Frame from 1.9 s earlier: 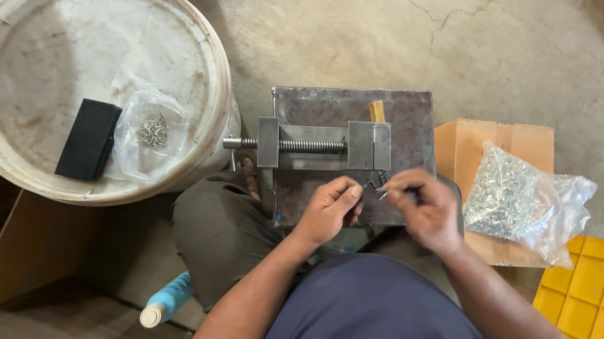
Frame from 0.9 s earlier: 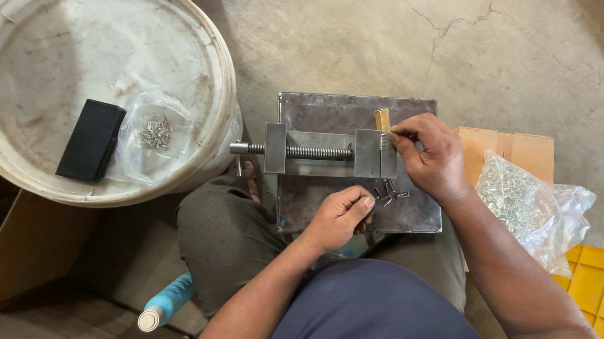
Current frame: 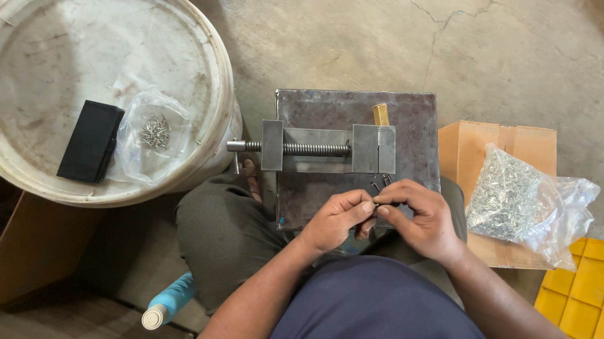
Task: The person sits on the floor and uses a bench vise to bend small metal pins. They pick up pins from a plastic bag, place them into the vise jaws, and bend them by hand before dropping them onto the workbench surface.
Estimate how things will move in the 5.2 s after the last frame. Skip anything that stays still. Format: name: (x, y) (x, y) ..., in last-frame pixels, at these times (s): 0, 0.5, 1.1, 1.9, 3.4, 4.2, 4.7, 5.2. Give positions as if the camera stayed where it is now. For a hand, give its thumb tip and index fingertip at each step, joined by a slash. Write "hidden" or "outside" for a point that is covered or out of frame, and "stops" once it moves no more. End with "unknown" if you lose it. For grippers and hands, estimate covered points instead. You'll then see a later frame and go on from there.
small silver metal pin: (377, 204) (389, 155) (382, 149) hidden hidden hidden hidden hidden
small silver metal pin: hidden hidden hidden hidden (399, 193) (386, 202) (385, 148) (385, 147)
left hand: (367, 204)/(372, 217) (372, 207)/(375, 203) (377, 212)/(379, 204) (368, 200)/(368, 196) (389, 211)/(385, 197) (382, 207)/(383, 212) (386, 217)/(384, 208) (390, 220)/(387, 211)
right hand: (382, 210)/(381, 201) (397, 156)/(401, 153) (387, 152)/(388, 143) (405, 197)/(407, 190) (403, 198)/(406, 195) (394, 203)/(396, 200) (392, 150)/(395, 146) (392, 148)/(396, 145)

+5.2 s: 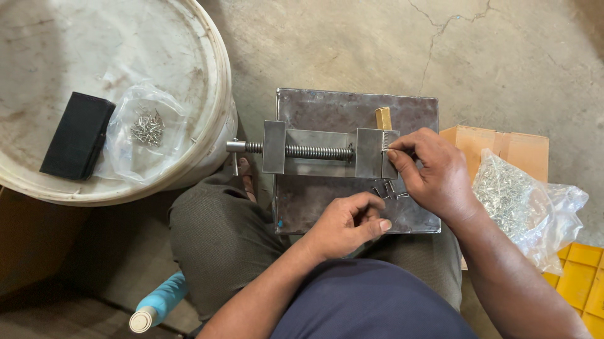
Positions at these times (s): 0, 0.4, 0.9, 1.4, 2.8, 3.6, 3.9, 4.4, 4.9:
small silver metal pin: hidden hidden hidden hidden (382, 203) (388, 221) (384, 219) (373, 203) (383, 146)
left hand: (387, 225)/(384, 215) (388, 226)/(385, 215) (390, 225)/(386, 215) (385, 221)/(383, 209) (374, 206)/(374, 198) (384, 219)/(380, 217) (384, 219)/(380, 229) (366, 200)/(370, 211) (375, 213)/(374, 204)
right hand: (391, 152)/(396, 149) (392, 150)/(396, 148) (393, 150)/(396, 144) (392, 147)/(394, 137) (385, 218)/(387, 199) (387, 228)/(390, 220) (385, 230)/(391, 221) (381, 207)/(383, 200) (391, 148)/(394, 145)

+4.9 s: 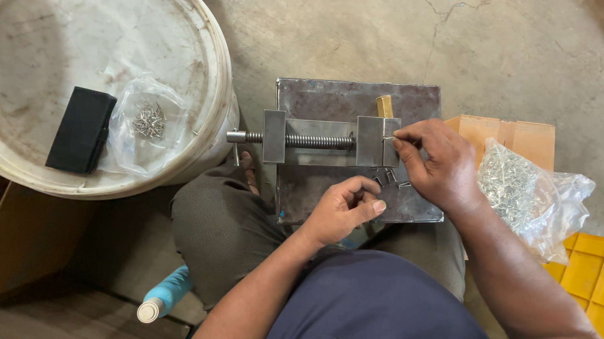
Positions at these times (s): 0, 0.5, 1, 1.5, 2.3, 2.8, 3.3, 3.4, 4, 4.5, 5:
small silver metal pin: hidden hidden hidden hidden (400, 179) (389, 190) (389, 194) (388, 192) (404, 145) (397, 146) (397, 146)
left hand: (381, 206)/(380, 197) (385, 209)/(384, 199) (380, 204)/(380, 193) (377, 197)/(376, 186) (384, 190)/(383, 184) (387, 185)/(387, 200) (386, 187)/(388, 202) (383, 184)/(387, 198) (375, 179)/(379, 191) (377, 180)/(382, 189) (385, 181)/(393, 180)
right hand: (398, 140)/(401, 136) (393, 146)/(393, 136) (415, 142)/(418, 135) (409, 183)/(414, 171) (409, 179)/(414, 178) (400, 196)/(399, 191) (396, 200)/(396, 192) (396, 200)/(396, 192) (415, 148)/(419, 143) (414, 153)/(415, 142) (393, 187)/(400, 174)

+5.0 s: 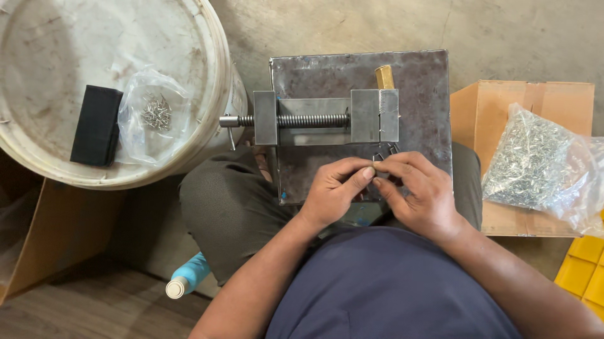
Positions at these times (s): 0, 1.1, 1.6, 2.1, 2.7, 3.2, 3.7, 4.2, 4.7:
small silver metal pin: (374, 165) (390, 136) (380, 133) hidden hidden hidden hidden hidden hidden
small silver metal pin: hidden hidden hidden hidden hidden (376, 172) (380, 181) (388, 135) (379, 134)
left hand: (369, 171)/(379, 170) (365, 174)/(375, 179) (368, 174)/(372, 174) (361, 171)/(360, 175) (364, 174)/(362, 169) (382, 193)/(380, 182) (379, 189)/(375, 189) (383, 193)/(377, 184) (382, 194)/(378, 184)
right hand: (376, 178)/(381, 164) (397, 140)/(401, 136) (387, 136)/(388, 126) (397, 162)/(398, 154) (384, 165)/(390, 160) (385, 172)/(383, 171) (389, 181)/(385, 170) (398, 134)/(403, 131) (385, 135)/(388, 132)

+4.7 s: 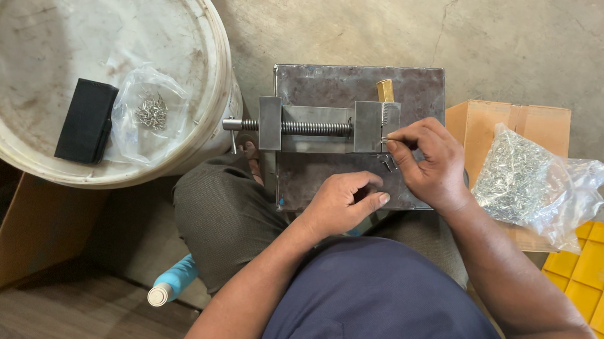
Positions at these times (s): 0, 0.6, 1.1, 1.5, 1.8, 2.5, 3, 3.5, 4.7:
small silver metal pin: hidden hidden hidden (394, 169) (393, 171) (388, 183) (388, 187) (390, 204) (390, 144)
left hand: (385, 199)/(381, 190) (378, 189)/(375, 183) (381, 190)/(378, 183) (377, 186)/(378, 181) (380, 189)/(378, 184) (393, 197)/(392, 192) (390, 198)/(389, 192) (390, 210)/(385, 207) (384, 197)/(379, 192)
right hand: (392, 141)/(394, 138) (404, 167)/(404, 159) (393, 170)/(394, 166) (405, 170)/(405, 161) (397, 174)/(397, 166) (395, 182)/(392, 179) (395, 185)/(391, 184) (397, 205)/(398, 200) (400, 144)/(404, 141)

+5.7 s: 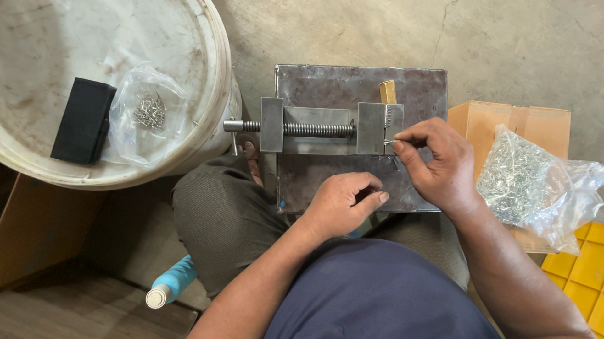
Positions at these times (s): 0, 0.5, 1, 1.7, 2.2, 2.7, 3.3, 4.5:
small silver metal pin: (396, 164) (396, 164) (396, 164) (396, 164) (397, 167) (389, 190) (391, 177) (381, 148)
right hand: (398, 141)/(402, 138) (398, 142)/(403, 139) (397, 144)/(403, 142) (415, 155)/(415, 149) (400, 174)/(403, 169) (397, 187)/(392, 188) (397, 178)/(402, 174) (418, 139)/(420, 130)

